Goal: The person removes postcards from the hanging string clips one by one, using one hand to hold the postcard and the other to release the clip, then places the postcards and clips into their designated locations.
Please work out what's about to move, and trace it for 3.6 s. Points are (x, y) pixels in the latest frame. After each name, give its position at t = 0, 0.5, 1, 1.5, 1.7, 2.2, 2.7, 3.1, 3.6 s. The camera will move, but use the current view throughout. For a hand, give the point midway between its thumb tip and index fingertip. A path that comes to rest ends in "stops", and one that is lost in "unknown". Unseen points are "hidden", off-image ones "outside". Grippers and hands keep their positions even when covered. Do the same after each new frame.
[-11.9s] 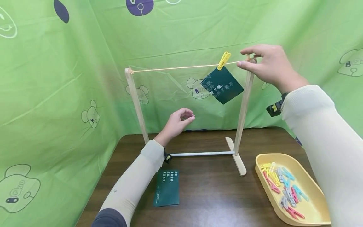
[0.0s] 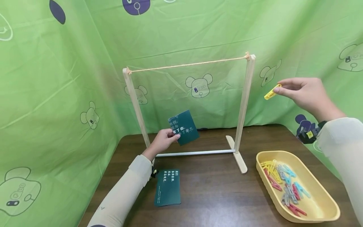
dark green postcard: (184, 127) (178, 133) (171, 140) (166, 143) (166, 144) (163, 150) (162, 158) (163, 167) (164, 171)
yellow plastic clothespin: (273, 92) (277, 103) (284, 112) (289, 122) (289, 125) (290, 134) (287, 143) (285, 150) (283, 158)
left hand: (181, 139) (176, 144) (168, 151) (165, 151) (163, 153) (159, 161) (159, 166) (160, 171) (159, 175)
right hand: (281, 87) (286, 98) (291, 109) (297, 119) (298, 122) (298, 130) (294, 139) (292, 146) (288, 154)

